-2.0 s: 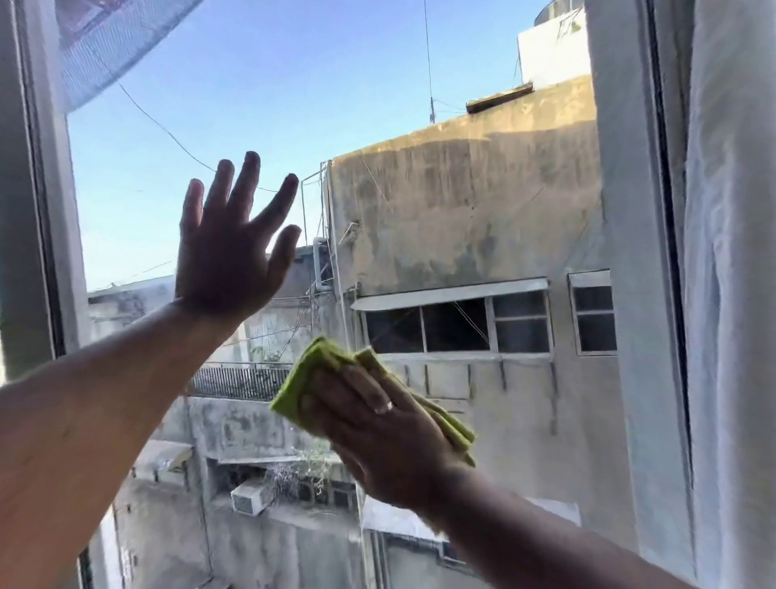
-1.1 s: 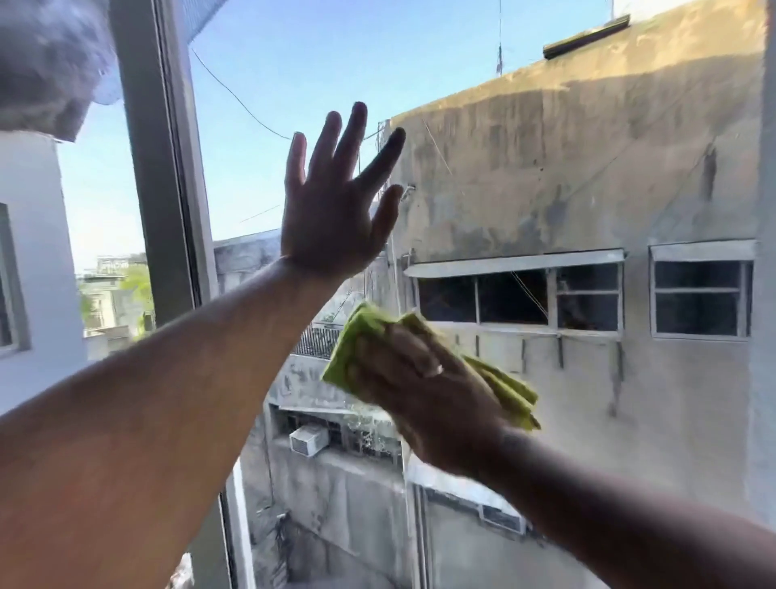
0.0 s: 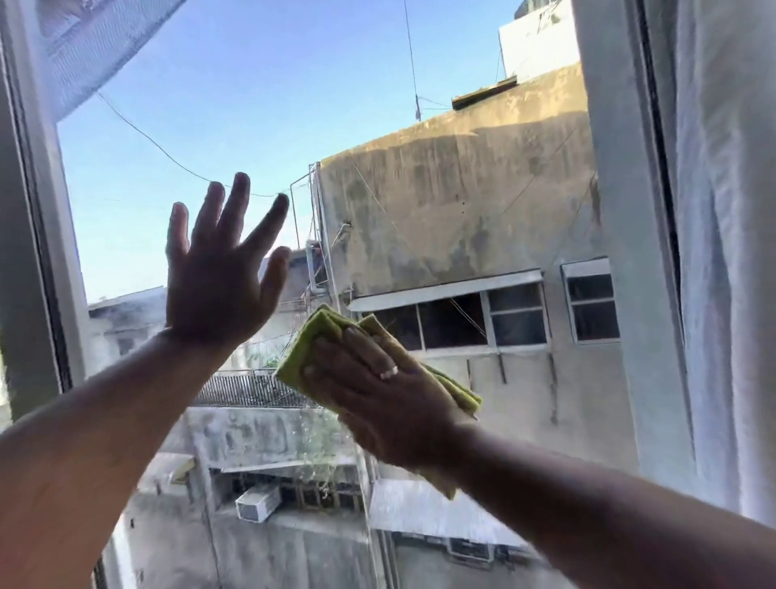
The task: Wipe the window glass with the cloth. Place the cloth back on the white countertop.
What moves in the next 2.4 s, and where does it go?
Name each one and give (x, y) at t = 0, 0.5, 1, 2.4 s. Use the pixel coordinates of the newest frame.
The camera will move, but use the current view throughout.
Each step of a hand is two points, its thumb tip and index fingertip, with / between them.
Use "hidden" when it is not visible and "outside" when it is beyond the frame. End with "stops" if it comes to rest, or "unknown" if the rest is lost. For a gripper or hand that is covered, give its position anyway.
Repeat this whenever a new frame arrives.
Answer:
green cloth: (376, 383) (468, 297) (585, 228) hidden
left hand: (277, 246)/(269, 198) (314, 251)/(312, 197) (317, 252)/(314, 201) unknown
right hand: (342, 408)/(305, 366) (440, 289)/(440, 218) (555, 206)/(567, 151) unknown

